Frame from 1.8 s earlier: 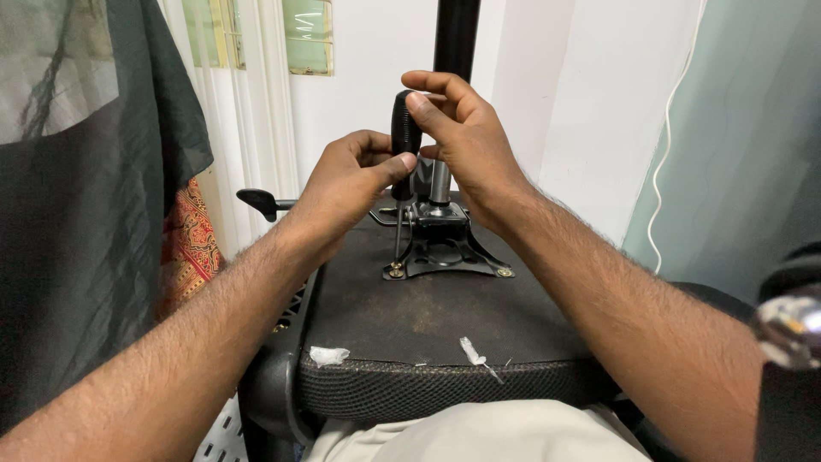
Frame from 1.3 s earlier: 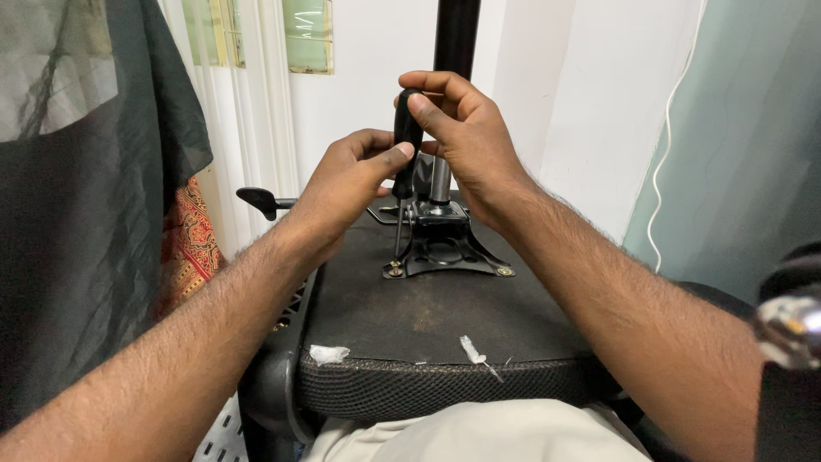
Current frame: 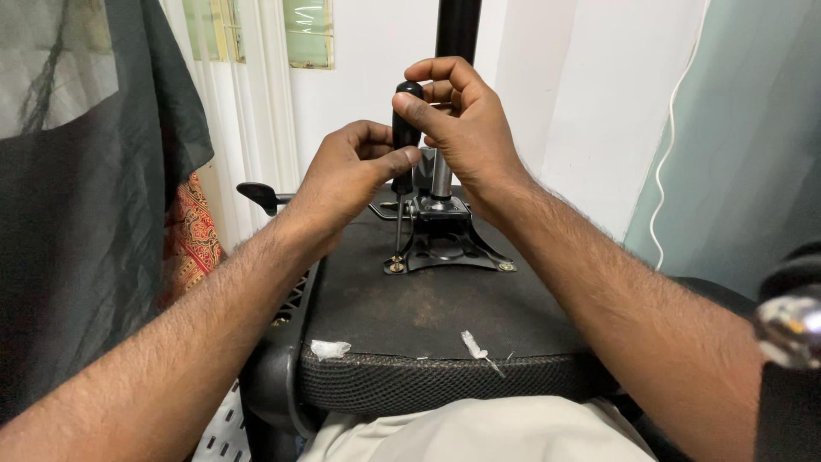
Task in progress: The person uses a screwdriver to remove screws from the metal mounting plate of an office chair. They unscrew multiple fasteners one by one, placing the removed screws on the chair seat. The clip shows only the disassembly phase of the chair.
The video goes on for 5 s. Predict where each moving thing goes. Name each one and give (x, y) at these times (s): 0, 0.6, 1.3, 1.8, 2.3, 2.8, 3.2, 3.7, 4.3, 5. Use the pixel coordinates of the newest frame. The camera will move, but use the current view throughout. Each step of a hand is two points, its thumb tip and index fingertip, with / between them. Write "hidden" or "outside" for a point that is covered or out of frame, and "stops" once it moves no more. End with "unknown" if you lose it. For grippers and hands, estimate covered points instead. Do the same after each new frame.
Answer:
left hand: (412, 152)/(401, 147) (408, 150)/(397, 147) (406, 153)/(402, 147) (403, 155)/(399, 151) (413, 166)/(397, 154) (410, 167)/(394, 161) (410, 164)/(394, 158) (417, 171)/(399, 166) (414, 173)/(395, 173) (424, 205)/(396, 193)
right hand: (401, 100)/(407, 76) (405, 94)/(402, 80) (415, 91)/(408, 79) (417, 92)/(401, 80) (401, 102)/(397, 81) (394, 112)/(393, 80) (401, 110)/(386, 72) (397, 107)/(395, 83) (400, 114)/(394, 80) (405, 115)/(395, 73)

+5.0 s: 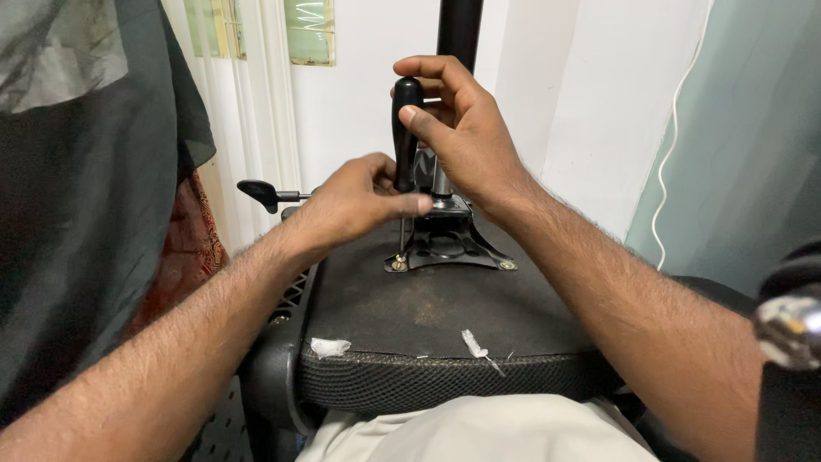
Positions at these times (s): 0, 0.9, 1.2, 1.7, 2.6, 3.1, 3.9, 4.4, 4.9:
left hand: (427, 203)/(399, 190) (414, 253)/(398, 238) (413, 151)/(402, 152) (419, 160)/(402, 152) (422, 169)/(405, 163) stops
right hand: (410, 112)/(400, 69) (409, 105)/(410, 78) stops

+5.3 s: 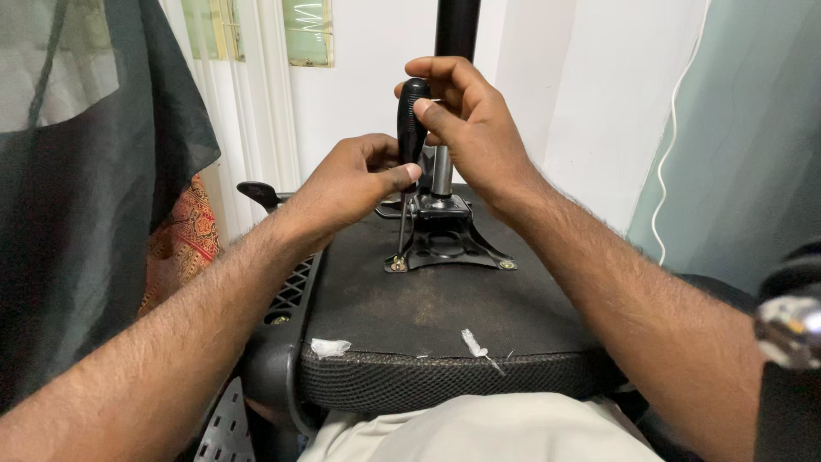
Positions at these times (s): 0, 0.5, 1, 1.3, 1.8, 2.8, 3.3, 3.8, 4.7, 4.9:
left hand: (419, 167)/(408, 162) (422, 167)/(410, 161) (423, 177)/(403, 174) (416, 175)/(411, 173) (419, 180)/(398, 174) (409, 175)/(408, 180) (406, 166)/(403, 168) (413, 175)/(398, 173) (409, 172)/(406, 170) (410, 176)/(398, 174)
right hand: (424, 101)/(410, 69) (416, 113)/(406, 79) (408, 119)/(407, 80) (421, 113)/(417, 69) (396, 122)/(403, 79) (401, 115)/(395, 73) (401, 104)/(395, 82) (396, 103)/(401, 78) (405, 101)/(399, 73) (397, 100)/(395, 79)

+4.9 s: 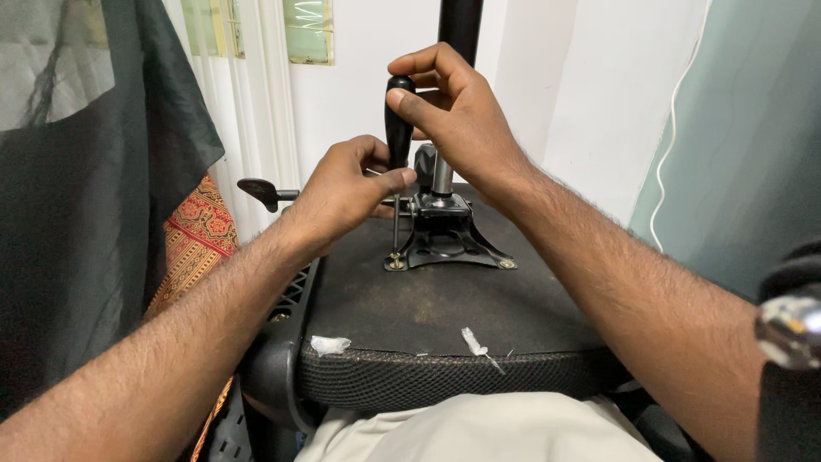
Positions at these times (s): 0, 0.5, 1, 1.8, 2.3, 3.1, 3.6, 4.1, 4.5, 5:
left hand: (411, 173)/(399, 171) (411, 169)/(406, 169) (410, 158)/(406, 156) (410, 170)/(402, 158) (413, 160)/(402, 148) (408, 170)/(398, 168) (409, 167)/(400, 157) (415, 180)/(391, 169) (406, 175)/(398, 161) (406, 174)/(398, 158)
right hand: (397, 96)/(395, 75) (402, 93)/(395, 71) (407, 103)/(401, 73) (416, 95)/(407, 72) (411, 97)/(402, 74) (411, 96)/(398, 70) (405, 98)/(392, 78) (389, 105)/(388, 80) (406, 97)/(393, 76) (416, 91)/(404, 71)

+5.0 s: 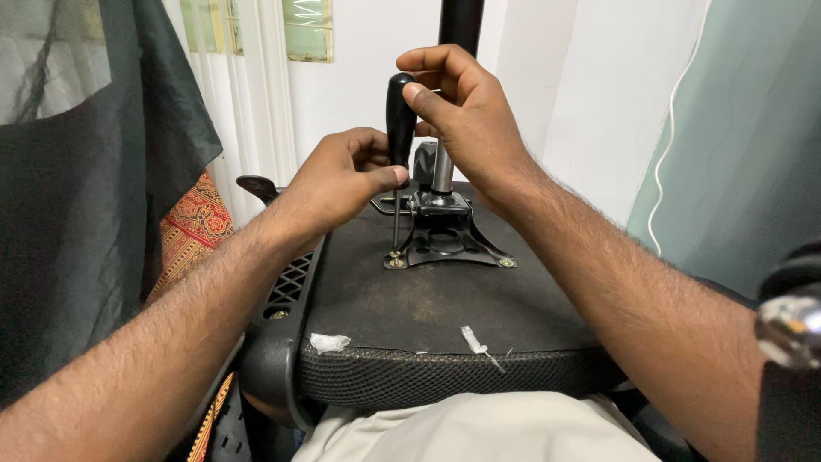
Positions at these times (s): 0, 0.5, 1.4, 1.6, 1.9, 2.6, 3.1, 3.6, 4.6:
black-handled screwdriver: (399, 160) (398, 159) (402, 162) (404, 162) (404, 165) (442, 178) (490, 180) (509, 190) (554, 187)
brass screw with washer: (395, 258) (395, 257) (398, 259) (400, 260) (397, 260) (398, 260) hidden hidden (431, 297)
left hand: (405, 172)/(397, 155) (405, 170)/(400, 157) (412, 177)/(398, 167) (405, 175)/(403, 161) (413, 185)/(395, 170) (400, 272)/(392, 262) (402, 276)/(391, 265) (411, 266)/(407, 267) (520, 200)/(510, 194)
right hand: (415, 88)/(403, 67) (410, 93)/(399, 67) (398, 96)/(396, 76) (417, 93)/(403, 72) (395, 118)/(403, 80) (474, 121)/(474, 87) (532, 130)/(536, 96) (555, 141)/(560, 110) (587, 130)/(593, 101)

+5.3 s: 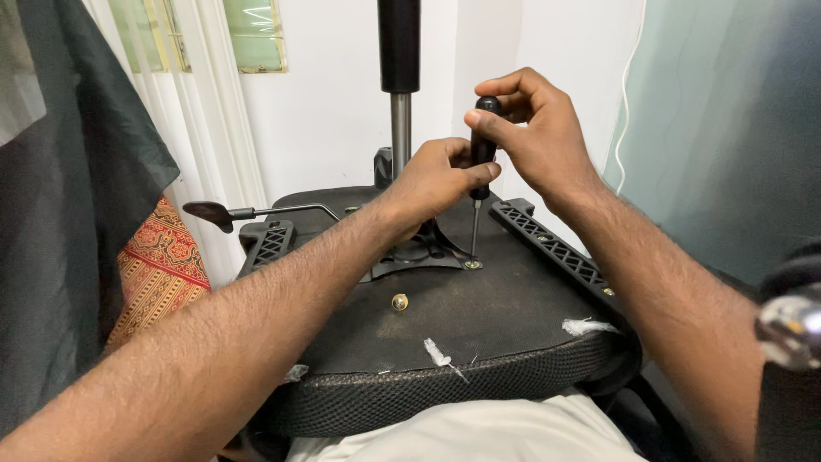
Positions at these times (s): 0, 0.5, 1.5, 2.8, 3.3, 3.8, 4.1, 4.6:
left hand: (495, 166)/(487, 167) (486, 157)/(487, 148) (487, 156)/(494, 146) (487, 153)/(476, 147) (487, 140)/(481, 142) (486, 144)/(478, 141) (494, 142)/(473, 147) (498, 154)/(472, 148)
right hand: (476, 116)/(481, 96) (480, 115)/(481, 100) (482, 114)/(490, 96) (489, 106)/(482, 89) (498, 106)/(483, 89) (485, 114)/(484, 96) (496, 113)/(482, 96) (480, 110)/(476, 99)

